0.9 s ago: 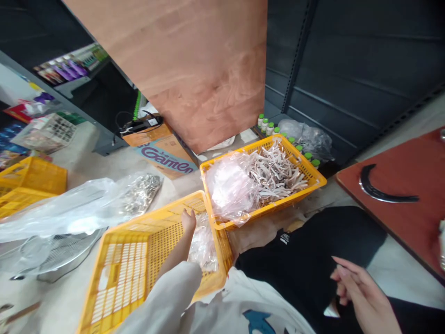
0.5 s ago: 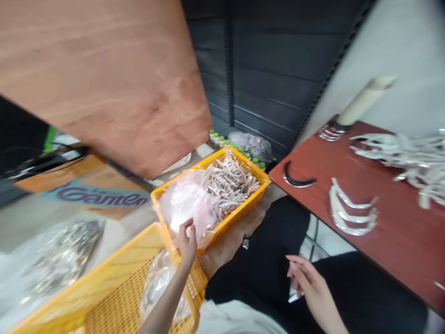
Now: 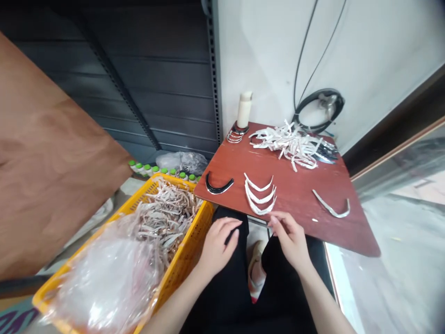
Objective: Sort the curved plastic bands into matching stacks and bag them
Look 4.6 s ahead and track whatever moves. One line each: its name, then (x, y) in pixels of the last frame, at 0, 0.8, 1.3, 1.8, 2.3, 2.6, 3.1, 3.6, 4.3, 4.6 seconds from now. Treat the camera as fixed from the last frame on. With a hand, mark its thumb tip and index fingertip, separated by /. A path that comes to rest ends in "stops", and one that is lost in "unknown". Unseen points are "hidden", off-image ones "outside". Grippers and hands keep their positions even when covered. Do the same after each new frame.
white curved band: (295, 163) (295, 161) (297, 168) (303, 187) (302, 219) (301, 217) (305, 221) stops
white curved band: hidden hidden hidden hidden hidden hidden (289, 156) (305, 190) (307, 216) hidden
left hand: (235, 234)/(241, 222) (258, 217)/(267, 208) (260, 215)/(267, 209) (260, 216)/(266, 208) (306, 234)/(314, 222) (300, 223)/(311, 216) (300, 225)/(306, 211) (300, 223)/(305, 208) (304, 222)/(306, 215) (303, 223)/(305, 217)
right hand: (272, 221)/(268, 217) (298, 158)/(301, 161) (302, 175)/(298, 175) (321, 188)/(318, 189) (320, 223)/(316, 223) (323, 182)/(318, 181) (295, 158)/(292, 159) (319, 190)/(316, 193) (310, 209)/(306, 210) (312, 169)/(308, 167)

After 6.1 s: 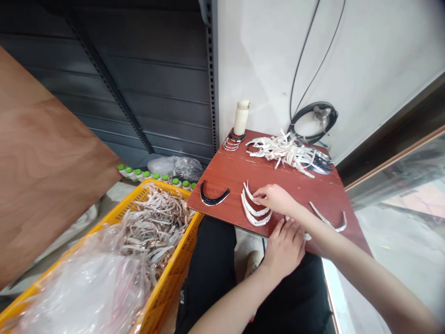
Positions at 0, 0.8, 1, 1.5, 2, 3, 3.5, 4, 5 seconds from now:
stack of white curved bands: (255, 212) (255, 212) (255, 212) (255, 212) (255, 212) (255, 212) (255, 212) (257, 211) (255, 224)
clear zip bag: hidden hidden (93, 306) (82, 313) (205, 252) (223, 261) (219, 267) (216, 255) (210, 246)
left hand: (305, 242)/(304, 229) (130, 275)/(110, 278) (116, 289)/(99, 293) (109, 287)/(114, 288) (217, 279)/(216, 288) (229, 275)/(240, 271) (235, 288)/(238, 263) (227, 280)/(238, 253) (229, 253)/(230, 233)
right hand: (255, 198)/(253, 199) (245, 274)/(241, 275) (232, 274)/(227, 277) (225, 277)/(221, 282) (215, 273)/(212, 277) (248, 270)/(245, 287) (254, 284)/(254, 288) (254, 220)/(254, 201) (254, 232)/(247, 220)

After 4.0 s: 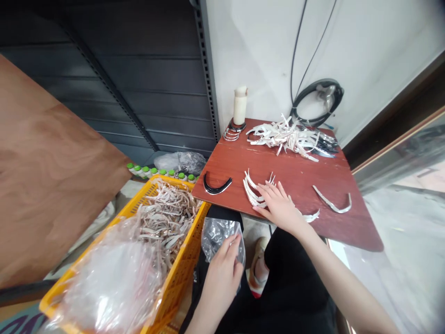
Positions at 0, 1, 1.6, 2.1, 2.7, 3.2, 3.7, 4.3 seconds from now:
stack of white curved bands: (259, 197) (257, 208) (262, 213) (244, 270) (258, 259) (252, 266) (244, 245) (244, 251)
clear zip bag: (221, 238) (215, 231) (221, 234) (223, 226) (222, 233) (226, 234) (225, 236) (223, 236)
left hand: (232, 259)/(242, 236) (233, 236)/(234, 219) (239, 237)/(235, 221) (229, 233)/(236, 226) (231, 246)/(234, 225) (232, 259)/(244, 227) (242, 270)/(249, 238) (235, 271)/(244, 235)
right hand: (256, 205)/(255, 188) (256, 216)/(248, 205) (260, 219)/(249, 209) (255, 282)/(241, 275) (267, 270)/(255, 261) (261, 277)/(248, 271) (245, 260)/(240, 256) (252, 237)/(253, 246)

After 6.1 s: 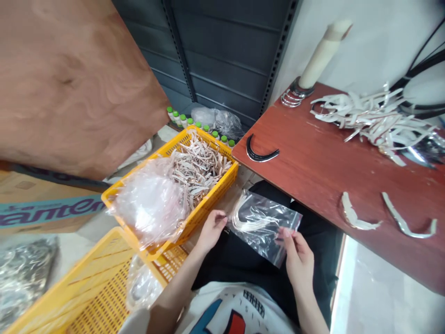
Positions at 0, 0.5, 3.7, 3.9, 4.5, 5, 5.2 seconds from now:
clear zip bag: (264, 225) (203, 256) hidden hidden hidden hidden hidden
white curved band: hidden hidden hidden hidden hidden (391, 135) (400, 138)
left hand: (230, 214)/(226, 214) (198, 251)/(199, 246) (359, 227)/(373, 217) (362, 226)/(372, 222) (358, 225)/(366, 218) stops
right hand: (285, 233)/(279, 229) (207, 257)/(203, 253) (408, 159)/(407, 164) (360, 189)/(351, 188) (363, 214)/(355, 221) (394, 135)/(392, 134) (405, 132)/(397, 137)

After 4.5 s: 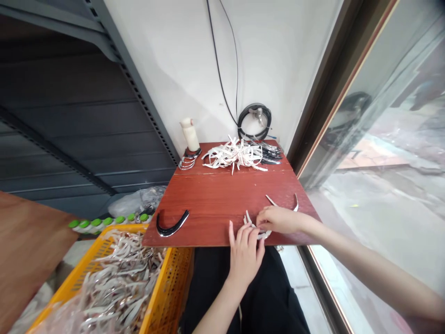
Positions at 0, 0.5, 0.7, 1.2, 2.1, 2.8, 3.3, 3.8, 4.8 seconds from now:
white curved band: hidden (251, 160) (256, 159) (262, 182) (200, 232) (216, 232) stops
white curved band: hidden hidden hidden hidden (255, 172) (254, 167) (257, 208) (257, 223) hidden
left hand: (261, 239)/(261, 230) (261, 239)/(263, 229) (261, 239)/(263, 230) (262, 238)/(264, 229) (210, 245)/(202, 233) (211, 236)/(215, 227) stops
right hand: (259, 228)/(260, 237) (249, 162)/(249, 160) (251, 158)/(252, 161) (257, 182)/(256, 183) (198, 228)/(197, 228) (255, 172)/(254, 167) (268, 203)/(261, 205) (259, 226)/(265, 228) (242, 155)/(246, 159)

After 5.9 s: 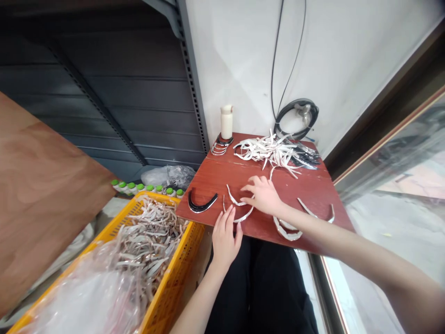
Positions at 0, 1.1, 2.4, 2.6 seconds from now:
white curved band: (237, 202) (242, 214) hidden hidden
white curved band: hidden (290, 153) (231, 209) (238, 208)
left hand: (237, 225)/(235, 209) (236, 222)/(242, 216) (238, 223)/(241, 220) (238, 222)/(241, 220)
right hand: (242, 199)/(242, 193) (285, 147)/(289, 152) (238, 209)/(236, 210) (247, 197)/(246, 198)

